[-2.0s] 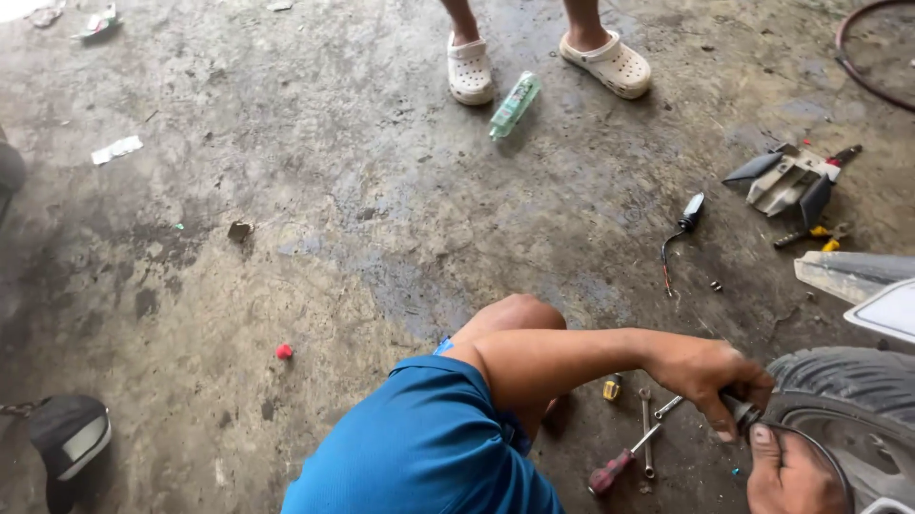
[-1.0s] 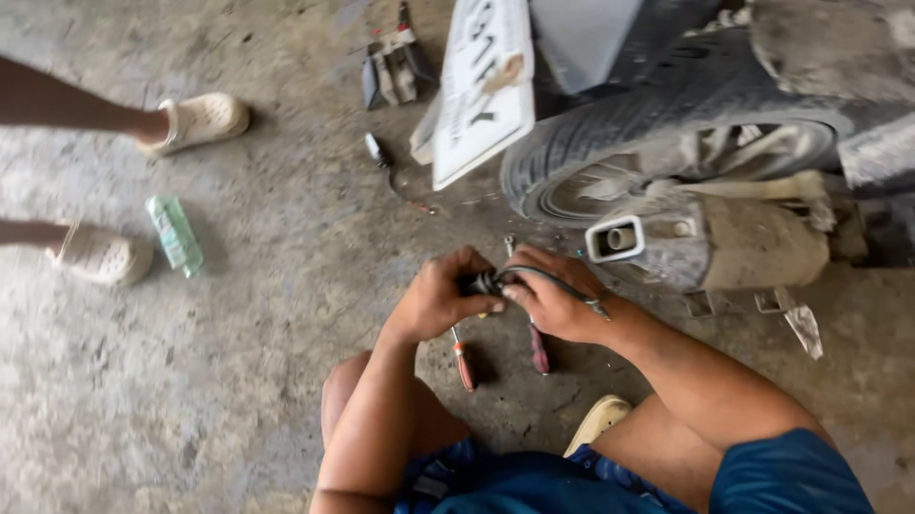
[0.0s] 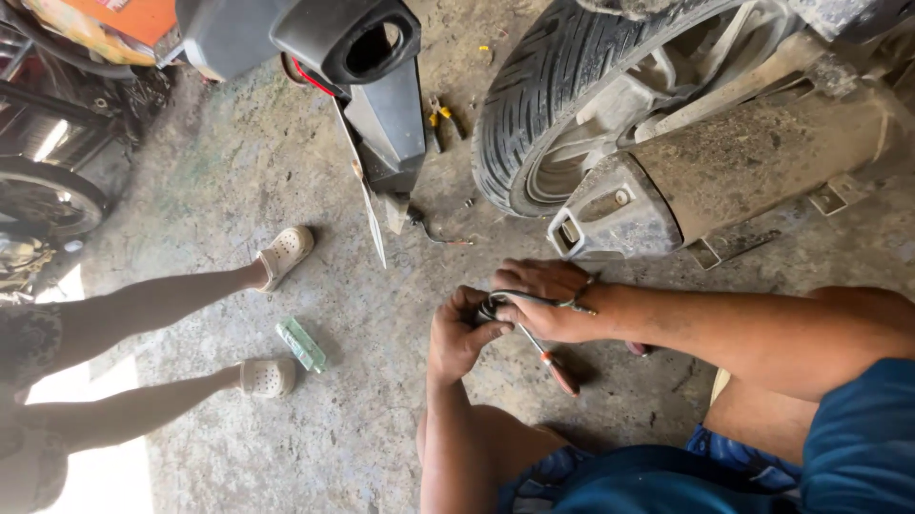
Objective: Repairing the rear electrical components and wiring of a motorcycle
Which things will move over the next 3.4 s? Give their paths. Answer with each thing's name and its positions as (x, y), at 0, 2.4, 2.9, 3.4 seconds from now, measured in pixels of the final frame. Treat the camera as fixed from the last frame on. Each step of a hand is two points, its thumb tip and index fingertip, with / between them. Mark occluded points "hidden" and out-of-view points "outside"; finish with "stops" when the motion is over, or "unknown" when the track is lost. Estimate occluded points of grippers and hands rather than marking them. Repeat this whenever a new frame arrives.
black turn signal with yellow wire and black sleeve: (486, 307) hidden hidden (412, 294)
right hand: (498, 313)/(499, 296) (587, 413)/(560, 383) (629, 384)/(629, 367) (598, 306)/(601, 302)

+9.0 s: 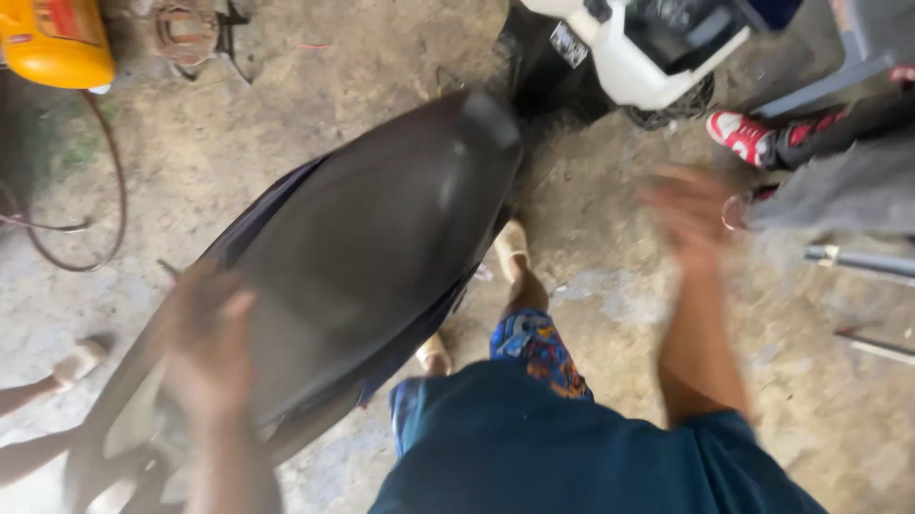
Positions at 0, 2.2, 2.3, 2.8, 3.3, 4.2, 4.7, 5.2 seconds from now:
black turn signal with yellow wire and black sleeve: (212, 296) (524, 262) (486, 358) outside outside outside outside (323, 449)
left hand: (251, 284)/(213, 264) (496, 429)/(484, 412) (474, 498)/(459, 477) outside outside outside outside (328, 456)/(322, 441)
right hand: (667, 228)/(674, 206) (530, 285)/(531, 253) (498, 376)/(488, 346) outside outside outside outside (338, 438)/(332, 435)

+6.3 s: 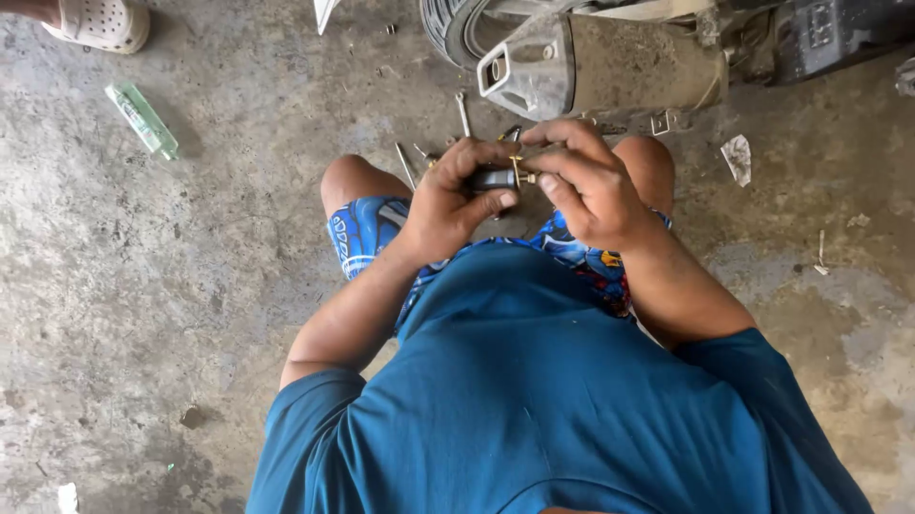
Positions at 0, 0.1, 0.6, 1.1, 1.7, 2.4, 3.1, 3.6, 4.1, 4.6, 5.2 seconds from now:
black turn signal with yellow wire and black sleeve: (495, 178) (494, 178) (493, 173) (481, 175) (466, 169) (458, 173) (461, 182) (397, 192) (382, 199) (376, 191) (449, 230)
left hand: (520, 198)/(513, 158) (518, 195)/(514, 148) (513, 190)/(507, 153) (511, 197)/(507, 154) (487, 184)/(482, 143) (478, 187)/(473, 147) (468, 189)/(470, 164) (393, 173)/(405, 163) (386, 192)/(394, 172) (396, 201)/(396, 191) (460, 289)/(472, 246)
right hand: (544, 171)/(524, 166) (556, 166)/(526, 159) (525, 176)/(526, 172) (513, 173)/(511, 161) (501, 179)/(503, 155) (502, 182)/(499, 162) (499, 186)/(488, 168) (500, 217)/(495, 212) (489, 199)/(482, 190) (522, 185)/(514, 178) (494, 220)/(488, 219)

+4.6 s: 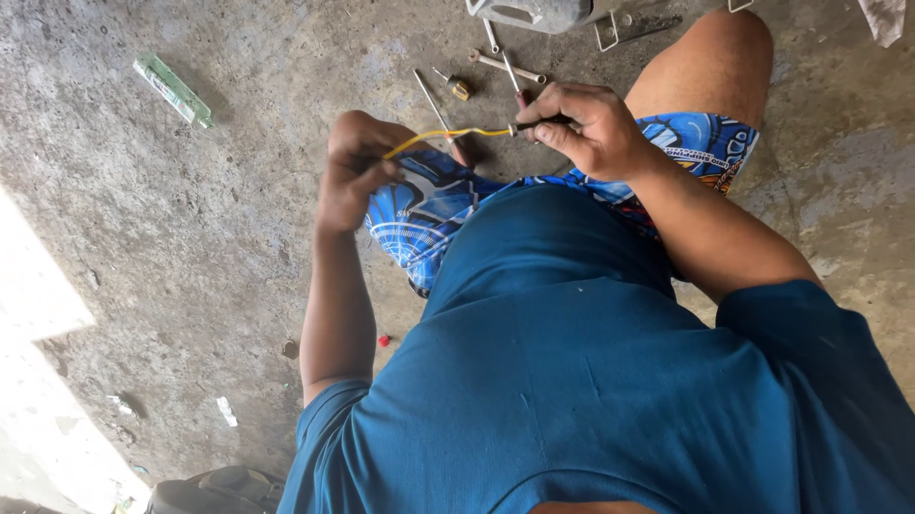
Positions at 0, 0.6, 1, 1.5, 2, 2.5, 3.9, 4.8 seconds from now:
black turn signal with yellow wire and black sleeve: (366, 161) (452, 194) (441, 192) (473, 180) (486, 177) (479, 169) (501, 161) (490, 160)
left hand: (396, 163)/(393, 152) (475, 256)/(487, 203) (464, 212)/(453, 192) (481, 187)/(474, 177) (495, 181)/(488, 161) (484, 176)/(471, 173) (499, 167)/(478, 157) (491, 175)/(479, 146)
right hand: (532, 127)/(521, 119) (496, 180)/(490, 179) (454, 186)/(450, 191) (492, 169)/(487, 172) (495, 163)/(488, 171) (504, 161)/(501, 157) (506, 172)/(514, 157) (510, 163)/(512, 157)

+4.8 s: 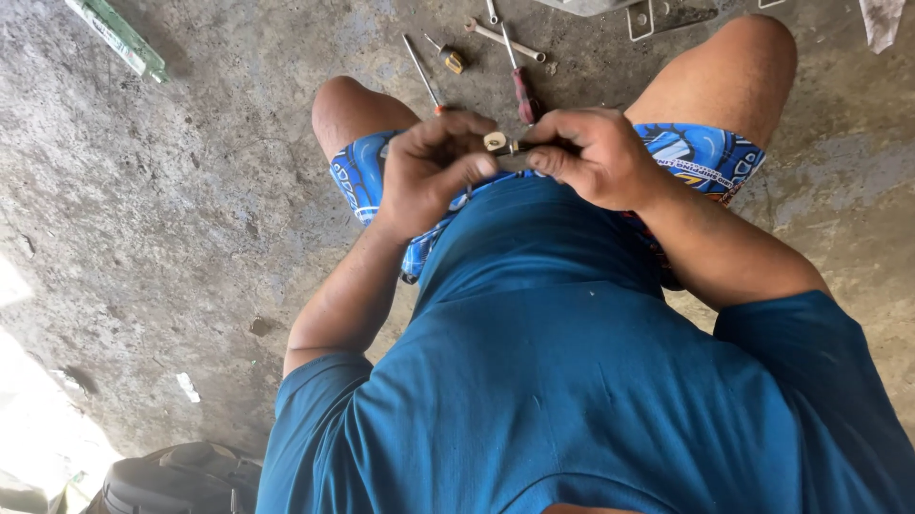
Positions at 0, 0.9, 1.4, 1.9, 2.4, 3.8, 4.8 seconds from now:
black turn signal with yellow wire and black sleeve: (500, 147) (518, 150) (523, 177) (495, 167) (504, 180) stops
left hand: (502, 165)/(490, 131) (516, 172)/(510, 149) (520, 179)/(508, 163) (482, 162)/(472, 150) (534, 207)/(542, 169) (519, 188)/(522, 185) (533, 204)/(541, 191)
right hand: (522, 152)/(523, 144) (524, 158)/(524, 150) (515, 191)/(519, 172) (547, 198)/(545, 191) (535, 189)/(539, 169) (642, 121)/(663, 100) (569, 189)/(569, 170)

